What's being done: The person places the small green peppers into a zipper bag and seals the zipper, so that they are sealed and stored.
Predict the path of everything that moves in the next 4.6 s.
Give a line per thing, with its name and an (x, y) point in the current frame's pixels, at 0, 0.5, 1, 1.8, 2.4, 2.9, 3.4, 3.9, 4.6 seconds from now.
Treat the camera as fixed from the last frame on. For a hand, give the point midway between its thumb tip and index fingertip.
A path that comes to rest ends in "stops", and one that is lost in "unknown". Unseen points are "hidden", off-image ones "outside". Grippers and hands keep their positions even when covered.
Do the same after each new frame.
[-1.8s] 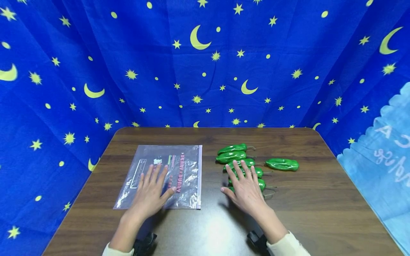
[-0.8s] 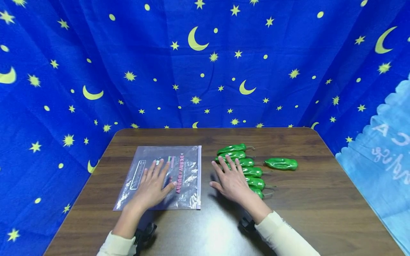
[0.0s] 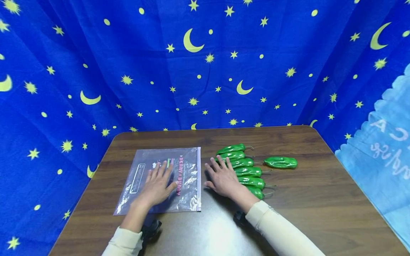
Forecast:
left hand: (172, 173) (174, 174) (174, 175) (173, 178) (174, 180) (173, 181) unknown
right hand: (204, 174) (201, 174) (200, 174) (199, 175) (197, 176) (195, 175) (191, 173) stops

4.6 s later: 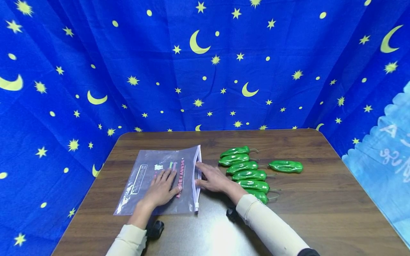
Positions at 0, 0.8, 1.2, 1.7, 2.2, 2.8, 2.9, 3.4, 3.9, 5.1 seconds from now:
right hand: (194, 172) (193, 171) (193, 172) (191, 173) (191, 174) (190, 175) (191, 175) (193, 176) (196, 175) (221, 169)

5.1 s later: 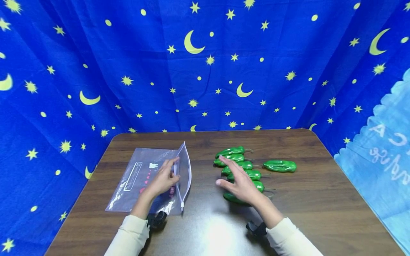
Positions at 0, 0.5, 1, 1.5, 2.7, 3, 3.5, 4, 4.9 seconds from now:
small green pepper: (243, 197) (243, 197) (243, 197) (243, 197) (244, 200) (245, 199) (244, 201) (244, 197) (218, 176)
right hand: (216, 170) (230, 169) (247, 174) (249, 192) (250, 201) (252, 202) (251, 203) (252, 200) (224, 179)

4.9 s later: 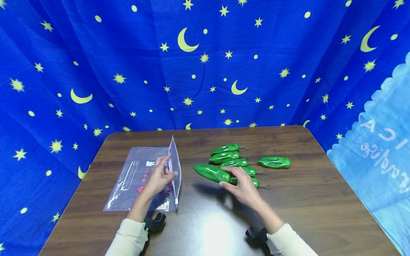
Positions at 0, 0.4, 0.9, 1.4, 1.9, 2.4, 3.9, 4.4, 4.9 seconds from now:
small green pepper: (213, 174) (200, 170) (192, 169) (194, 170) (194, 169) (195, 170) (181, 168) (177, 168) (173, 169)
right hand: (219, 177) (207, 173) (199, 171) (199, 172) (199, 171) (199, 171) (186, 167) (183, 167) (180, 167)

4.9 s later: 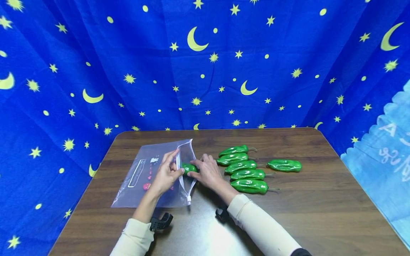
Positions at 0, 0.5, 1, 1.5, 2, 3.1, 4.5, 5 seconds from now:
left hand: (179, 160) (178, 159) (176, 158) (175, 158) (175, 158) (174, 158) (171, 158) (170, 158)
right hand: (188, 168) (192, 168) (221, 173) (244, 178) (251, 180) (257, 187) (260, 191) (261, 191)

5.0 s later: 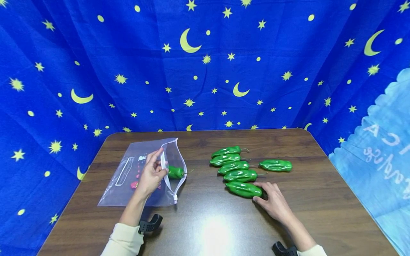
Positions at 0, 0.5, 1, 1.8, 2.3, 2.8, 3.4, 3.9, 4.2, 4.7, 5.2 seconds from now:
clear plastic zipper bag: (144, 172) (145, 173) (146, 174) (147, 175) (149, 175) stops
small green pepper: (244, 190) (244, 188) (232, 180) (214, 182) (206, 180) (204, 180) (196, 178) (190, 178) (186, 176) (181, 177) (181, 176)
left hand: (163, 159) (164, 159) (165, 161) (167, 162) (168, 162) (170, 162) stops
right hand: (253, 191) (253, 190) (241, 183) (222, 183) (215, 181) (212, 180) (204, 179) (197, 179) (194, 177) stops

